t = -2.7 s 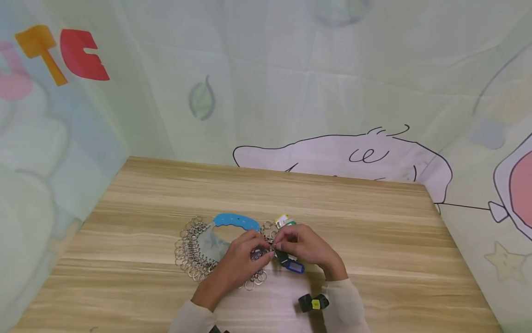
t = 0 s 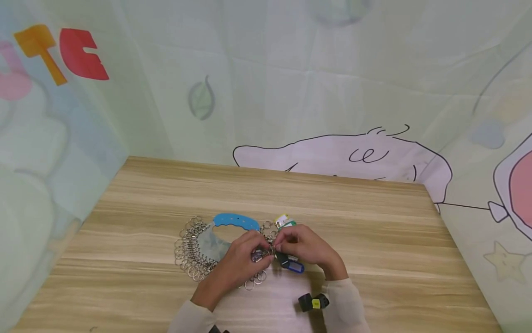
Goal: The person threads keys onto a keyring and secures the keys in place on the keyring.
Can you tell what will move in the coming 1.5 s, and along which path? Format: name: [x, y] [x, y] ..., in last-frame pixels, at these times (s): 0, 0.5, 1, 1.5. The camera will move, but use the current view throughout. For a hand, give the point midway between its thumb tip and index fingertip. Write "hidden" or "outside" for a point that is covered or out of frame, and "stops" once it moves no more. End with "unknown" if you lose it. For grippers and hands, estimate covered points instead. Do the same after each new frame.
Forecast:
black-headed key with blue tag: [288, 262] [287, 262] [291, 271] [291, 282]
left hand: [262, 253] [263, 256] [265, 262] [264, 265]
right hand: [267, 246] [268, 244] [272, 256] [273, 267]

